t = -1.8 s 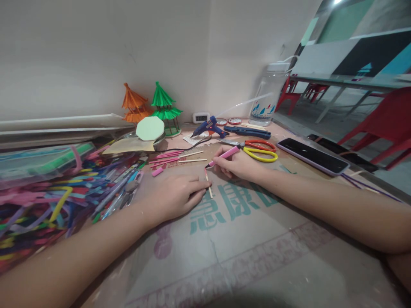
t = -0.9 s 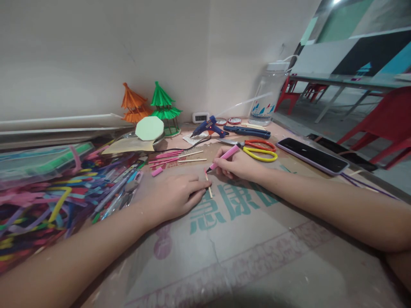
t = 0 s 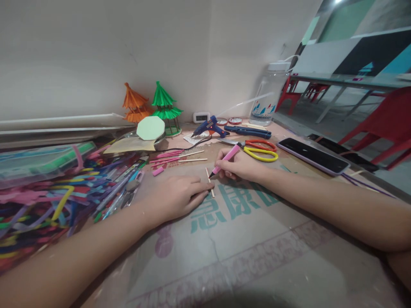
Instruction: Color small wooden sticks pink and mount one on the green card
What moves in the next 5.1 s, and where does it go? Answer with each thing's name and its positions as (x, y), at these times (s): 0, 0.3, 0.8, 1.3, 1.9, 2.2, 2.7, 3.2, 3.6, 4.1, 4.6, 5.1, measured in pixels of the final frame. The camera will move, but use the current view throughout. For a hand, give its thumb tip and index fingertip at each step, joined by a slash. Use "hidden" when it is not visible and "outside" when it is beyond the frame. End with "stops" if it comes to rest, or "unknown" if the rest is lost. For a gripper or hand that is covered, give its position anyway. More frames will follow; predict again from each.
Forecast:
right hand: (213, 165)/(219, 166) (212, 160)/(218, 164) (213, 161)/(218, 164) (213, 163)/(219, 164) (213, 165)/(219, 167) (213, 162)/(218, 164) (213, 162)/(218, 165) (212, 165)/(218, 168) (212, 161)/(217, 165) (212, 159)/(217, 164) stops

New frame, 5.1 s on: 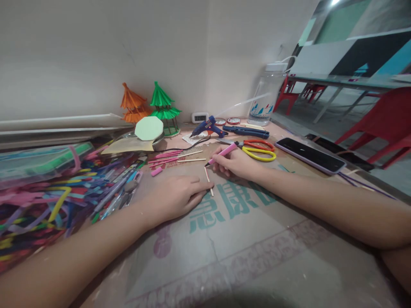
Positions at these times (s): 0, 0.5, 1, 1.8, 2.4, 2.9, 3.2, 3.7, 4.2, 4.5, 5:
right hand: (210, 156)/(213, 161) (212, 161)/(216, 165) (212, 165)/(216, 168) (211, 156)/(215, 159) (211, 157)/(215, 161) (212, 163)/(217, 166) (211, 161)/(216, 165) (212, 155)/(215, 160) (212, 156)/(215, 161) (212, 159)/(216, 164) (213, 165)/(217, 168)

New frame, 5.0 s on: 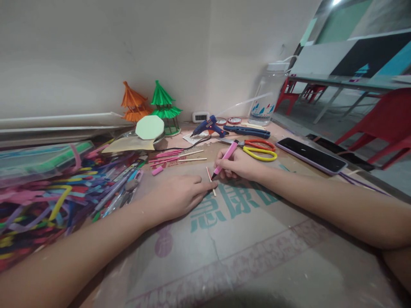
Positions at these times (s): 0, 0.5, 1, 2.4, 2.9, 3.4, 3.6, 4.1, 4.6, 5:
right hand: (214, 165)/(218, 168) (213, 157)/(216, 162) (212, 156)/(216, 160) (212, 155)/(215, 160) (213, 161)/(217, 167) (211, 158)/(215, 163) (212, 156)/(215, 161) stops

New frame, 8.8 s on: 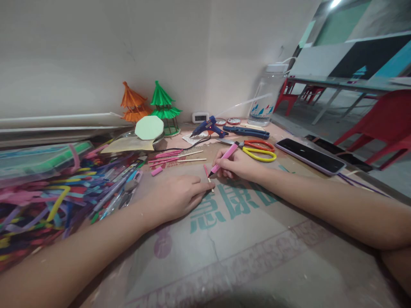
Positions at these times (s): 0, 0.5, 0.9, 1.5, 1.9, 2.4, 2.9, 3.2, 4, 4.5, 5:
left hand: (203, 193)/(213, 188) (203, 193)/(213, 188) (203, 193)/(212, 188) (203, 193)/(212, 189) (202, 192)/(211, 188) (202, 193)/(211, 188) (200, 192)/(209, 189) (201, 192)/(210, 188) (200, 182)/(207, 172) (199, 181)/(207, 177) (197, 181)/(207, 178)

